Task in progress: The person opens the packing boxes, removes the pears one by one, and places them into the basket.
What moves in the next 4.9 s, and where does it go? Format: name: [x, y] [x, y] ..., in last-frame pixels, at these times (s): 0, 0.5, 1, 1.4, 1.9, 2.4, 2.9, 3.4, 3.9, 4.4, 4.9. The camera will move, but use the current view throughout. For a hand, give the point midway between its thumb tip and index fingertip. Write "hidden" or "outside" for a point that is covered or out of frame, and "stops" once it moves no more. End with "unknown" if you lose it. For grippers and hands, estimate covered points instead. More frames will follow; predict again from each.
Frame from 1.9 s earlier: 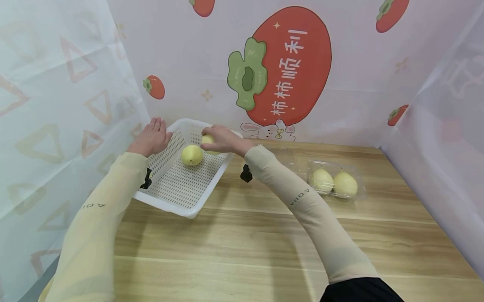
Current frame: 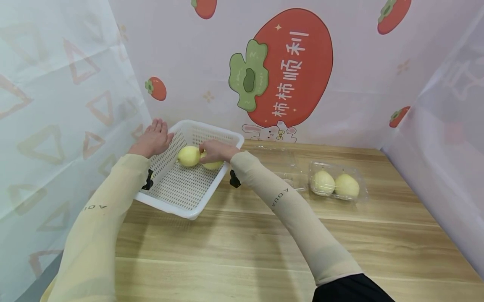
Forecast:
left hand: [164, 128] [164, 128] [164, 128] [165, 128] [175, 119] [193, 114] [226, 122] [272, 155] [302, 191] [320, 197] [330, 189]
right hand: [196, 158] [198, 150] [200, 145] [204, 139] [224, 133] [250, 136] [282, 143] [313, 143] [335, 144] [349, 153] [361, 163]

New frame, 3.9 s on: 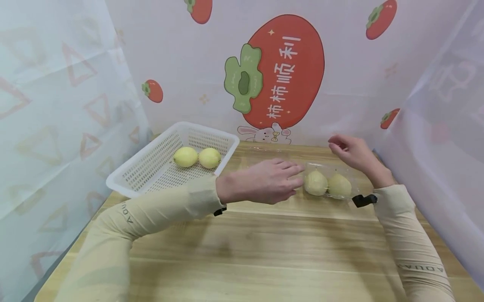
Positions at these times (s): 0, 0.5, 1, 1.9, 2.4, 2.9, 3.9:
left hand: [293, 188] [310, 195] [320, 187] [328, 187] [331, 188] stops
right hand: [327, 145] [341, 153] [352, 163] [352, 176] [353, 179] [351, 180] [354, 183]

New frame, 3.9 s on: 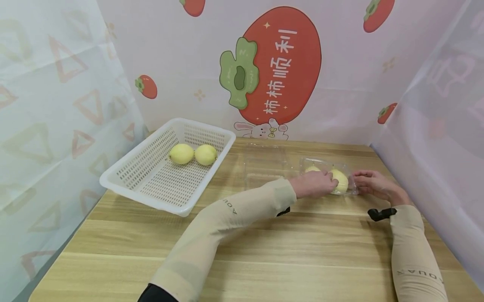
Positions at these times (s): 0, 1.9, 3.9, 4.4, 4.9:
left hand: [329, 187] [336, 186] [338, 183] [342, 160] [338, 152]

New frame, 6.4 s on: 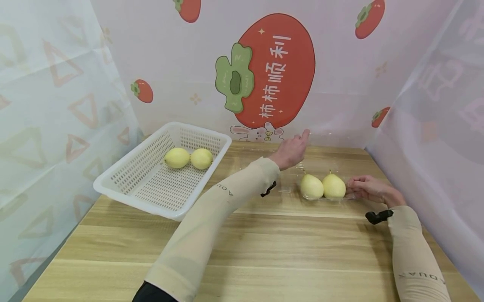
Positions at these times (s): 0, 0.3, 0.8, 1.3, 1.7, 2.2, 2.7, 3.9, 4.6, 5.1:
left hand: [303, 139] [301, 141] [296, 152] [294, 153] [289, 148] [284, 140] [264, 132] [194, 119] [165, 124] [154, 126]
right hand: [347, 187] [347, 188] [347, 188] [346, 188] [346, 186] [346, 176] [334, 167] [308, 175] [302, 178] [300, 182]

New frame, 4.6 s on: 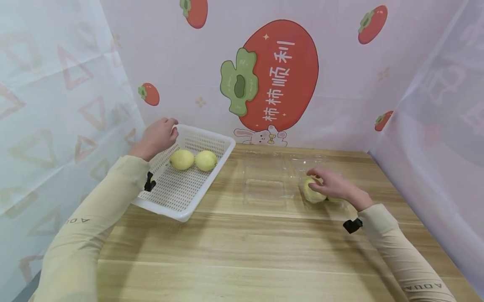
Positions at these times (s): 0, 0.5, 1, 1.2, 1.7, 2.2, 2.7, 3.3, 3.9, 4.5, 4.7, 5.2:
large yellow pear: [314, 190] [313, 190] [312, 190] [313, 190] [312, 190] [312, 191] [312, 191] [312, 191] [315, 184] [304, 171] [293, 165] [261, 154]
left hand: [171, 126] [160, 128] [156, 129] stops
right hand: [305, 181] [303, 184] [301, 185] [300, 184] [298, 181] [298, 181] [298, 181] [298, 182] [302, 172] [290, 159] [279, 156] [246, 144]

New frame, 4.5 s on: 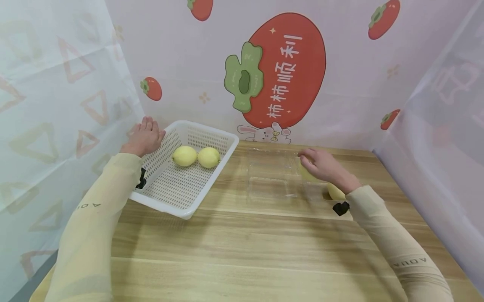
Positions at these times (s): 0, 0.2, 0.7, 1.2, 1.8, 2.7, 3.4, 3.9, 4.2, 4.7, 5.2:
large yellow pear: [309, 170] [298, 164] [265, 153] [243, 146] [218, 143] [185, 143] [177, 148] [176, 156] [177, 162] [176, 172] [177, 178]
right hand: [296, 158] [284, 155] [251, 142] [228, 134] [201, 129] [167, 130] [161, 135] [161, 146] [161, 154] [157, 164] [159, 171]

